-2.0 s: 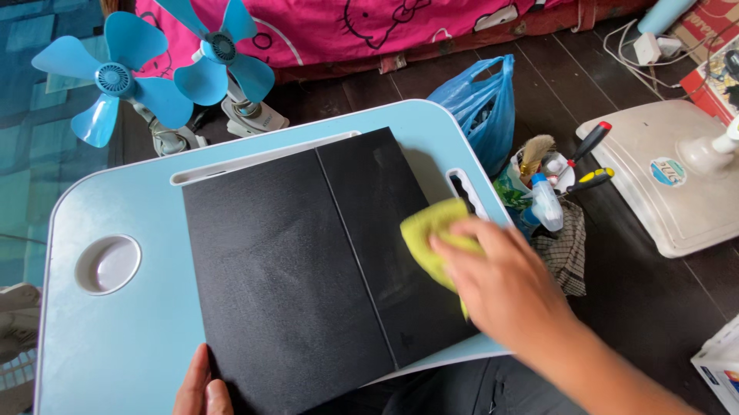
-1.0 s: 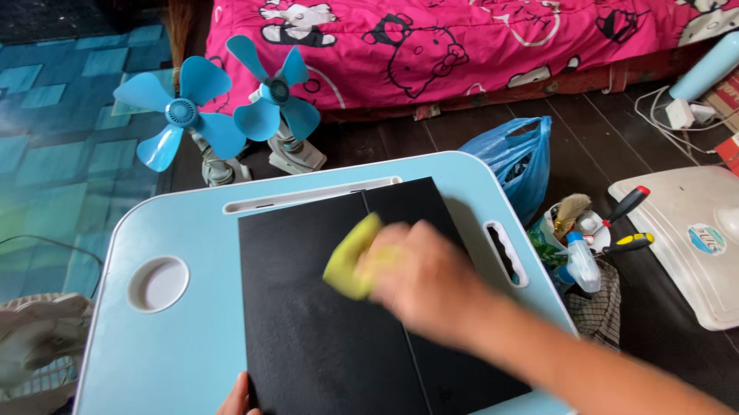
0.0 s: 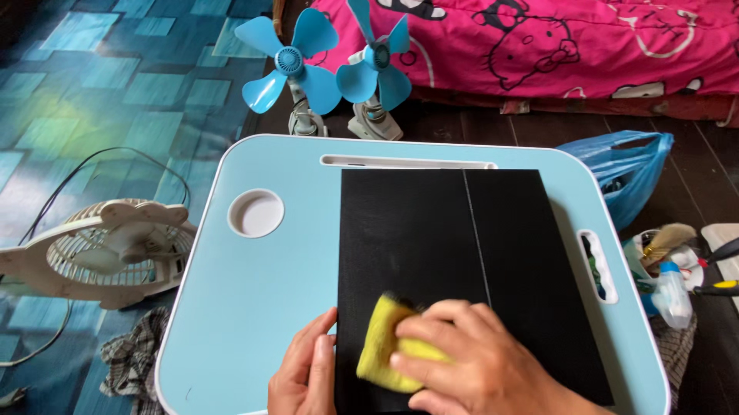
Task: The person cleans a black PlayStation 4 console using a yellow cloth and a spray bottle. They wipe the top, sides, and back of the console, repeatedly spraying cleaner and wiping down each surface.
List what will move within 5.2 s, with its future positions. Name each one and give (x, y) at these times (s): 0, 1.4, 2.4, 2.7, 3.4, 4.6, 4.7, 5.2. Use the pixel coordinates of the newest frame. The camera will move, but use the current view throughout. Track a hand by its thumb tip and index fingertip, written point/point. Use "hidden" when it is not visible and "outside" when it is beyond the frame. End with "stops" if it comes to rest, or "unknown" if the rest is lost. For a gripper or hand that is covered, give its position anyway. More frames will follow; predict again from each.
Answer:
black PlayStation 4 console: (456, 279) (442, 269) (450, 280) (446, 276) (450, 277) (462, 289) (471, 290) (467, 297)
yellow cloth: (393, 346) (530, 358) (357, 162) (310, 241) (581, 277) (608, 338) (622, 338) (632, 319)
left hand: (321, 334)/(330, 310) (327, 333)/(323, 302) (337, 341)/(332, 313) (334, 336)/(328, 311) (376, 362)/(314, 306) (419, 414)/(354, 308) outside/(359, 308) (523, 371)/(537, 325)
right hand: (416, 385)/(398, 354) (547, 408)/(538, 376) (353, 192)/(353, 181) (333, 269)/(328, 253) (557, 298)/(561, 287) (585, 355)/(587, 333) (595, 357)/(597, 329) (599, 348)/(606, 312)

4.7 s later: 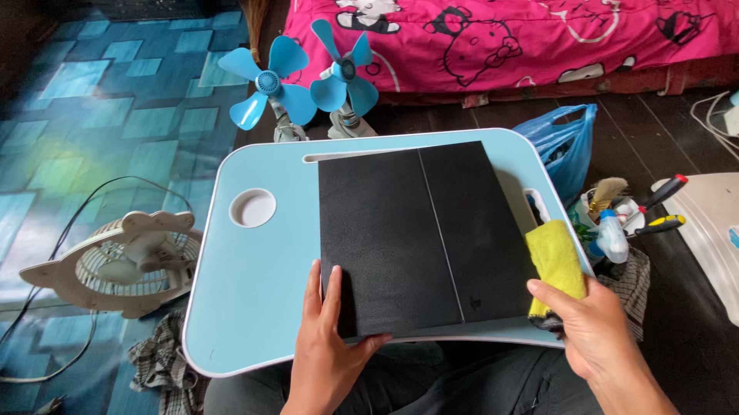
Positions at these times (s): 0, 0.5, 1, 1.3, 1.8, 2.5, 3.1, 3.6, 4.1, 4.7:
black PlayStation 4 console: (421, 235) (412, 234) (370, 217) (337, 207) (301, 170) (266, 175) (258, 176) (287, 191) (282, 191) (234, 167)
yellow cloth: (555, 267) (550, 244) (483, 231) (395, 196) (256, 211) (180, 164) (122, 189) (149, 126) (163, 41) (365, 109)
left hand: (390, 341)/(334, 260) (460, 284)/(463, 244) (422, 295)/(405, 231) (373, 287)/(337, 228) (316, 280)/(275, 224) (285, 268)/(214, 226) (255, 264)/(220, 217) (293, 256)/(247, 218) (292, 262)/(253, 220) (252, 269)/(205, 219)
right hand: (535, 284)/(539, 266) (526, 268)/(534, 244) (472, 253)/(465, 220) (425, 254)/(403, 191) (342, 246)/(293, 201) (285, 231)/(224, 187) (233, 239)/(180, 197) (262, 182)/(202, 139) (251, 111)/(214, 75) (384, 127)/(383, 108)

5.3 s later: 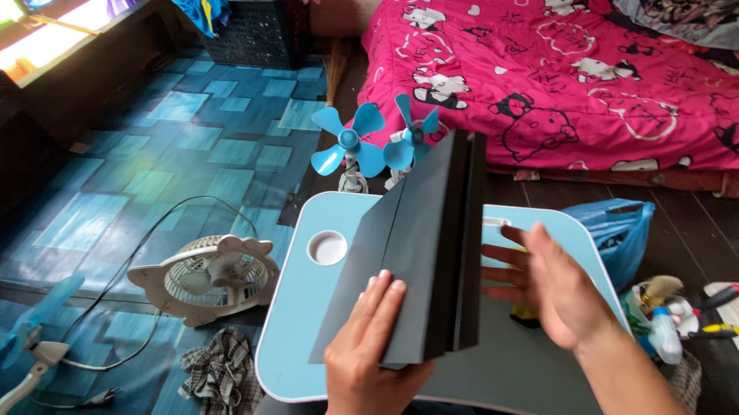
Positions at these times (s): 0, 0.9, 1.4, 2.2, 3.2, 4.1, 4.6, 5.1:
black PlayStation 4 console: (413, 254) (429, 304) (395, 244) (459, 231) (452, 255) (443, 251) (490, 252) (512, 291)
yellow cloth: (523, 309) (523, 309) (523, 309) (525, 276) (483, 141) (438, 175) (576, 194) (562, 190)
left hand: (421, 341)/(398, 282) (260, 322)/(306, 298) (359, 265)/(311, 226) (446, 307)/(401, 239) (452, 316)/(407, 249) (453, 307)/(401, 244) (500, 326)/(459, 254) (595, 413)/(609, 383)
right hand: (537, 234)/(500, 230) (531, 297)/(499, 300) (467, 267)/(446, 277) (515, 282)/(549, 265) (487, 175)/(483, 141) (464, 223)/(443, 194) (572, 156)/(541, 173) (621, 259)/(592, 262)

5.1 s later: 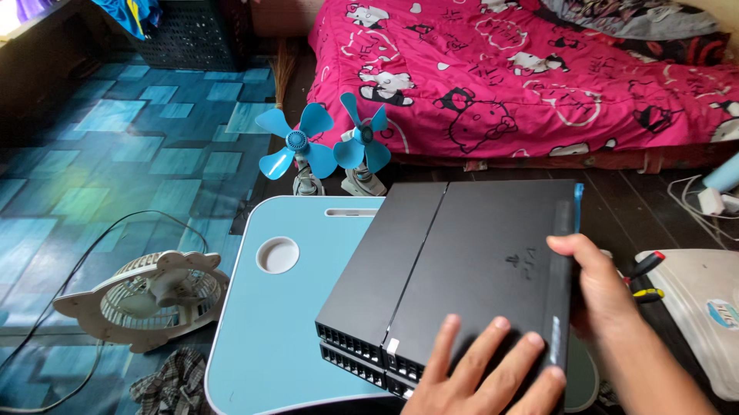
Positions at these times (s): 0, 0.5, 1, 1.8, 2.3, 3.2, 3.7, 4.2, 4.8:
black PlayStation 4 console: (462, 282) (424, 278) (396, 270) (396, 282) (375, 284) (401, 292) (454, 269) (490, 243) (556, 234)
yellow cloth: (501, 181) (494, 178) (488, 176) (457, 198) (429, 272) (534, 272) stops
gray checkered rag: (171, 384) (171, 384) (171, 384) (171, 384) (171, 384) (171, 384) (171, 384) (129, 343) (363, 275)
left hand: (537, 393)/(547, 363) (327, 270)/(334, 252) (316, 281)/(318, 247) (325, 282)/(322, 249) (317, 282)/(318, 252) (313, 330)/(308, 264) (183, 309)/(186, 296) (70, 381)/(84, 364) (337, 313)/(345, 312)
right hand: (558, 242)/(535, 248) (530, 238)/(510, 252) (490, 190)/(481, 182) (476, 228)/(470, 202) (431, 315)/(422, 282) (504, 272)/(478, 252) (521, 277)/(502, 267) (589, 276)/(564, 267) (625, 289)/(595, 280)

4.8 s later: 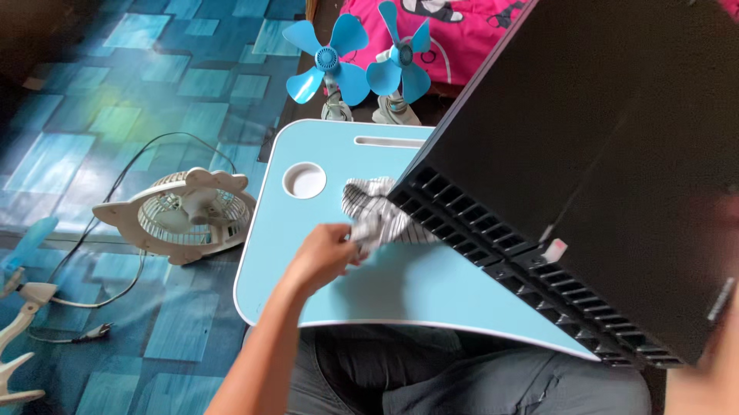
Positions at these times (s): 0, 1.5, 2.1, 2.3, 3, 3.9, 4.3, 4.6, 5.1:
black PlayStation 4 console: (600, 184) (420, 233) (403, 230) (414, 228) (415, 231) (419, 229) (417, 231) (407, 233) (368, 235)
blue spray bottle: hidden (644, 260) (644, 260) (644, 260) (722, 287) (540, 220) (550, 232) (607, 221) (652, 247)
gray checkered rag: (381, 214) hidden (523, 205) stops
left hand: (351, 247)/(359, 247) (360, 232)/(351, 234) (349, 235)/(338, 231) (355, 232)/(347, 233) (356, 236)/(347, 238) (363, 235)/(335, 218) (361, 233)/(335, 215) (352, 237)/(330, 214) (314, 245)/(300, 224)
right hand: (671, 250)/(636, 238) (491, 204)/(508, 233) (671, 260)/(693, 242) (616, 293)/(639, 274) (738, 276)/(728, 277) (508, 236)/(516, 224) (520, 247)/(520, 234) (581, 236)/(574, 213) (631, 235)/(637, 229)

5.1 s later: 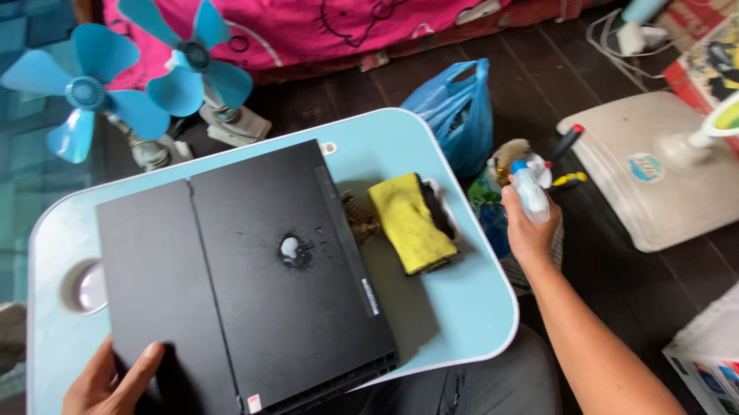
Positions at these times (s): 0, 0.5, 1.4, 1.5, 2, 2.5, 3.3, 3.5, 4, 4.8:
black PlayStation 4 console: (242, 288) (251, 283) (255, 286) (255, 286) (257, 281) (246, 287) (241, 285) (241, 286) (260, 284) (247, 287)
yellow cloth: (412, 221) (412, 221) (400, 215) (400, 202) (307, 222) (280, 237) (285, 255) (182, 377) outside (54, 345)
blue spray bottle: (525, 198) (506, 204) (498, 216) stops
left hand: (155, 347)/(135, 322) (172, 340)/(125, 321) (146, 360)/(96, 340) (154, 357)/(113, 337) (160, 347)/(166, 348) (134, 340)/(135, 308) (143, 340)/(140, 306) (129, 346)/(137, 307) (113, 353)/(166, 311) (100, 370)/(177, 320)
right hand: (505, 191)/(509, 180) (483, 204)/(495, 197) (405, 249)/(416, 193) (413, 222)/(412, 185) (342, 239)/(323, 199) (313, 267)/(301, 234) (324, 284)/(303, 265) (247, 381)/(217, 363) outside (146, 345)/(100, 331)

